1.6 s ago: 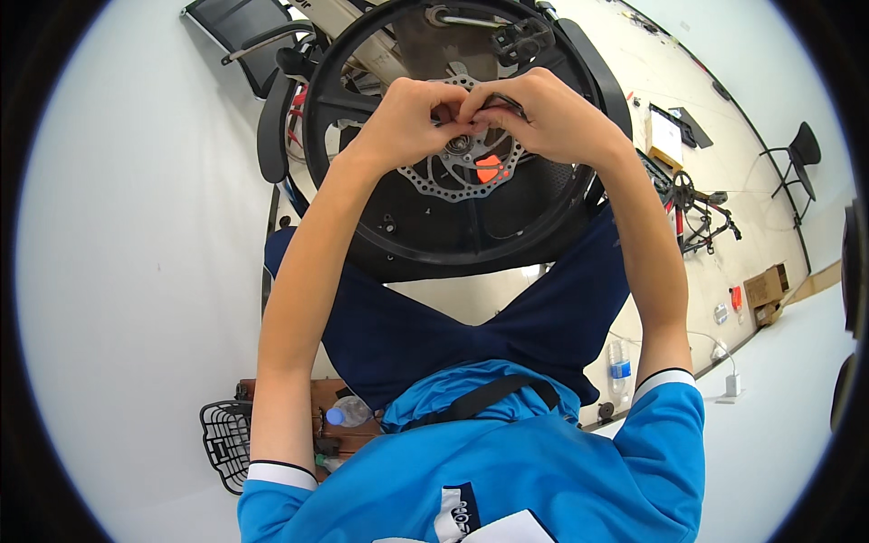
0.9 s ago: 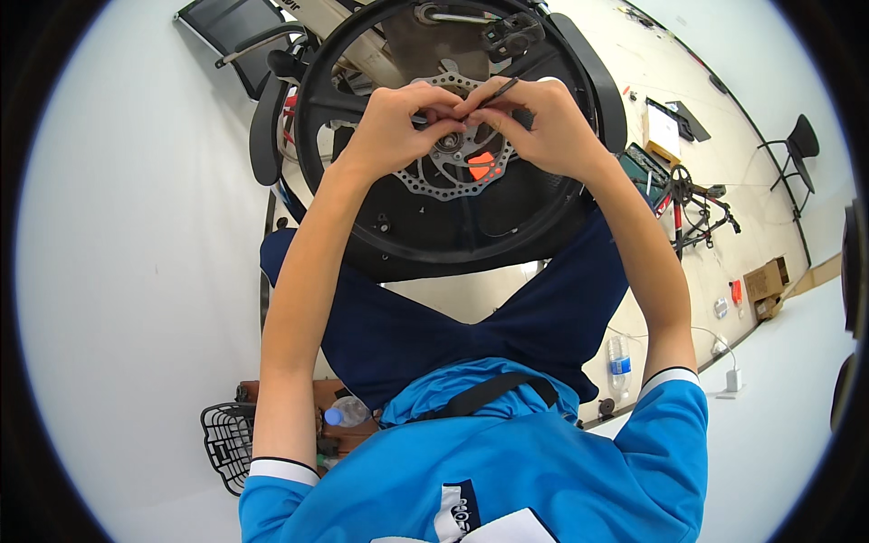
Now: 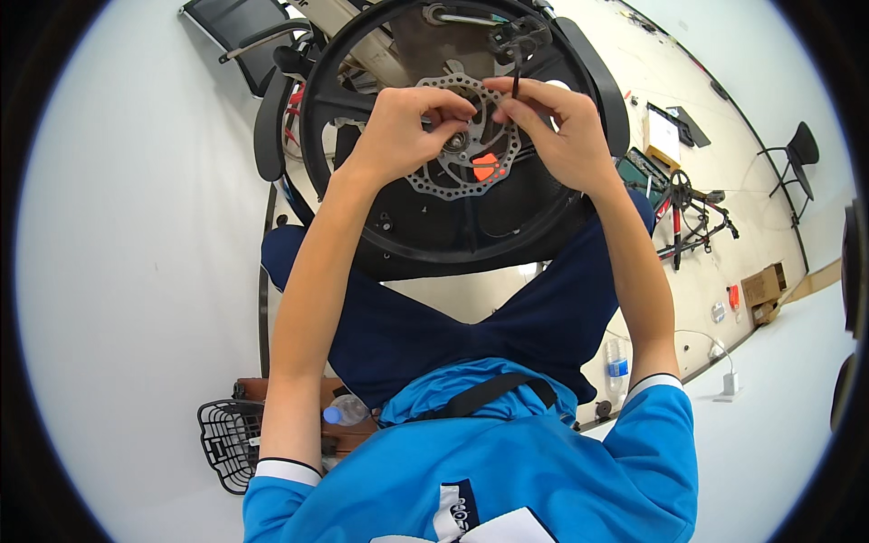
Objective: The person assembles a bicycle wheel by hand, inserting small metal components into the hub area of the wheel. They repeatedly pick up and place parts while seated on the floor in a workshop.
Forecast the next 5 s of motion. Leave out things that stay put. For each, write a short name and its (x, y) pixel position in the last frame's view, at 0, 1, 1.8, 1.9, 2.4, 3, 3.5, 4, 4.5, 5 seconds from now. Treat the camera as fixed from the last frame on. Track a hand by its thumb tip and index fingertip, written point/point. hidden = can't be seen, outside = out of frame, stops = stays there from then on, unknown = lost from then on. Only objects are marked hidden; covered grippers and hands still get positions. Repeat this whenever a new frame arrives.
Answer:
black L-shaped hex key: (516, 79) (494, 124) (509, 87) (508, 88) (475, 108) (487, 122) (480, 115) hidden hidden hidden
right hand: (506, 106)/(488, 94) (511, 131)/(498, 126) (494, 99)/(486, 94) (491, 99)/(485, 96) (469, 130)/(479, 118) (494, 132)/(502, 102) (497, 119)/(528, 124) (493, 137)/(505, 117) (475, 99)/(473, 85) (493, 117)/(465, 101)

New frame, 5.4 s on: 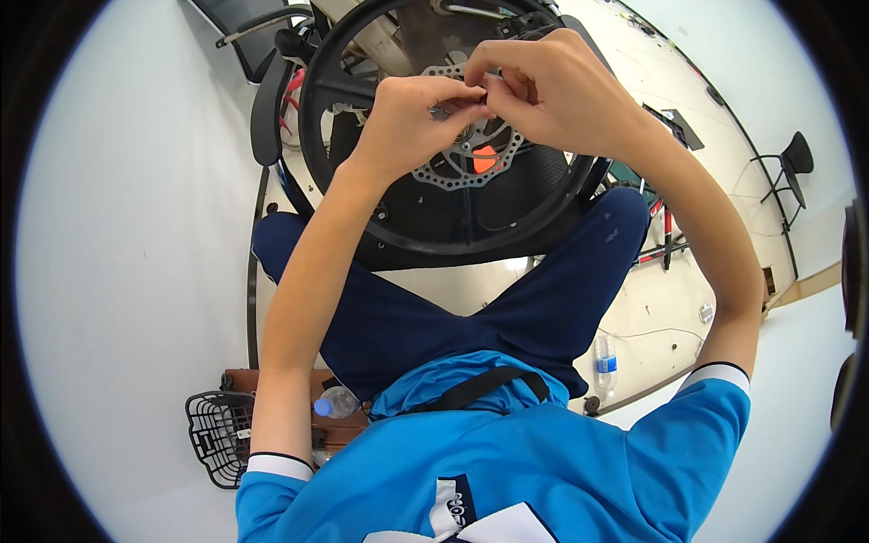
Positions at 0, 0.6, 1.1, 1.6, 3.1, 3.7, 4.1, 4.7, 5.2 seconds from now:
black L-shaped hex key: (485, 99) (485, 95) (484, 125) hidden hidden (502, 116) (507, 121) (508, 118) (576, 223)
left hand: (479, 107)/(485, 91) (470, 111)/(478, 99) (468, 129)/(482, 117) (466, 136)/(489, 119) (471, 136)/(492, 120) (473, 118)/(480, 107) (467, 121)/(475, 110) (473, 122)/(481, 108) (416, 210)/(417, 199)
right hand: (491, 98)/(488, 88) (508, 96)/(519, 89) (498, 161)/(493, 140) (499, 162)/(498, 139) (501, 146)/(481, 126) (502, 133)/(480, 110) (518, 144)/(487, 124) (512, 139)/(494, 120) (572, 224)/(571, 226)

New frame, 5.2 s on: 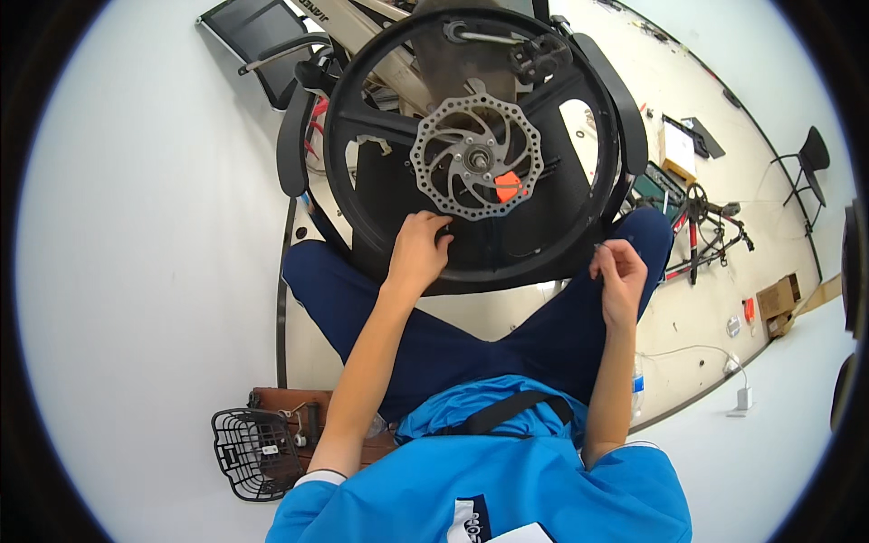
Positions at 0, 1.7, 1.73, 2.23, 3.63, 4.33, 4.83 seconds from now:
black L-shaped hex key: (599, 247) hidden hidden hidden (531, 156) (518, 173) (524, 171)
small metal rotor bolt: (447, 227) (504, 169) (504, 168) hidden hidden hidden hidden
left hand: (442, 238)/(443, 227) (487, 169)/(493, 161) (488, 170)/(493, 162) (486, 161)/(488, 156) (493, 172)/(500, 159) stops
right hand: (596, 248)/(594, 250) (534, 272)/(534, 274) (534, 272)/(534, 274) (534, 272)/(535, 274) (539, 158)/(543, 149) (526, 173)/(526, 162) (505, 178)/(526, 177)

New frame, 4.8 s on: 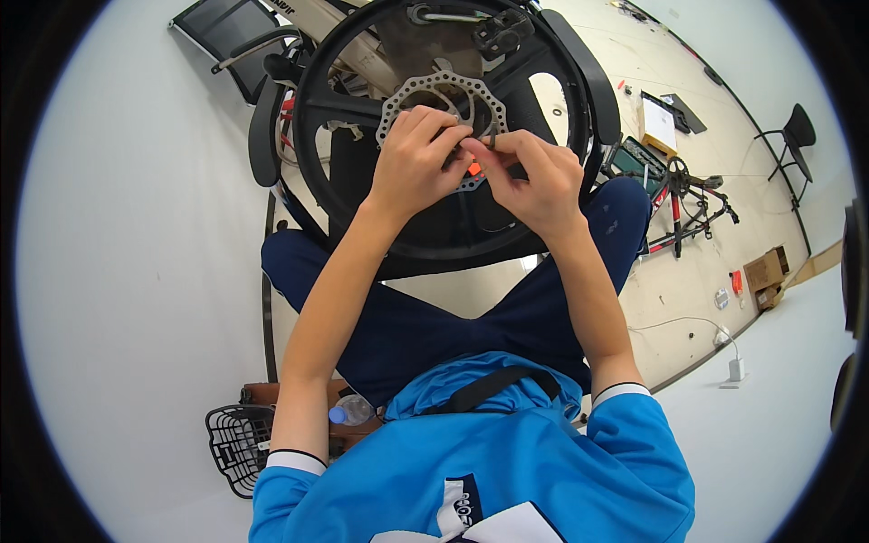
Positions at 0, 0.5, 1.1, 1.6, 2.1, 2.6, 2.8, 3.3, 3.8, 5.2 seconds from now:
black L-shaped hex key: (490, 141) (508, 143) (499, 134) (489, 141) (469, 139) (516, 90) (482, 138) (477, 133) (498, 138) (485, 114)
left hand: (464, 150)/(467, 133) (463, 144)/(467, 134) (459, 144)/(469, 134) (459, 144)/(470, 128) (466, 144)/(474, 127) (437, 129)/(443, 117) (447, 133)/(450, 119) (469, 142)/(464, 138) (470, 142)/(468, 141) (467, 141)/(459, 139)
right hand: (471, 150)/(492, 147) (479, 149)/(474, 130) (475, 145)/(473, 128) (476, 142)/(473, 122) (471, 140)/(466, 120) (516, 108)/(515, 96) (503, 131)/(496, 122) (494, 135)/(485, 127) (506, 146)/(530, 144) (501, 103)/(499, 93)

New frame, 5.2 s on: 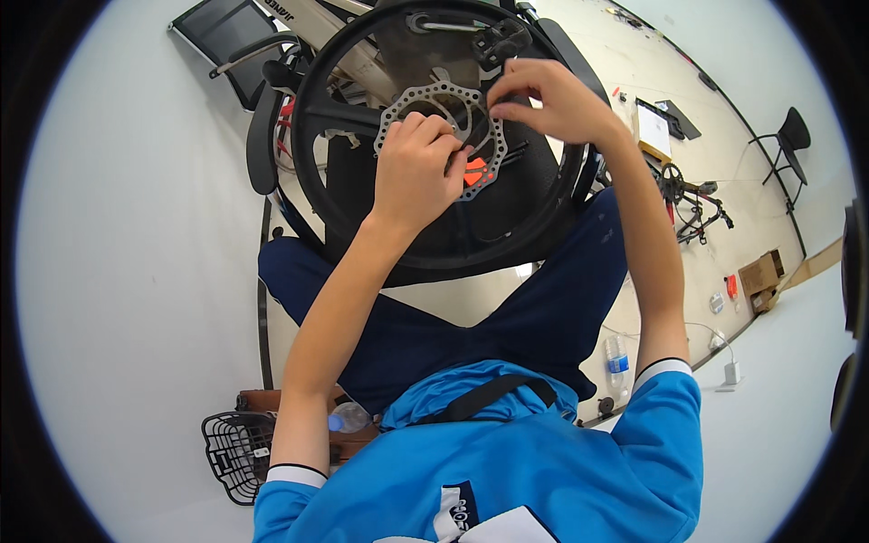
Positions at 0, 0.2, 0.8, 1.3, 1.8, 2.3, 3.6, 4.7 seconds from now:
black L-shaped hex key: (479, 125) (470, 123) (470, 120) (482, 171) (484, 179) (481, 165) (487, 131) (542, 146)
right hand: (495, 113)/(494, 103) (480, 109)/(479, 95) (480, 115)/(482, 97) (490, 193)/(500, 184) (494, 206)/(492, 195) (503, 196)/(498, 194) (508, 114)/(508, 106) (571, 160)/(574, 136)

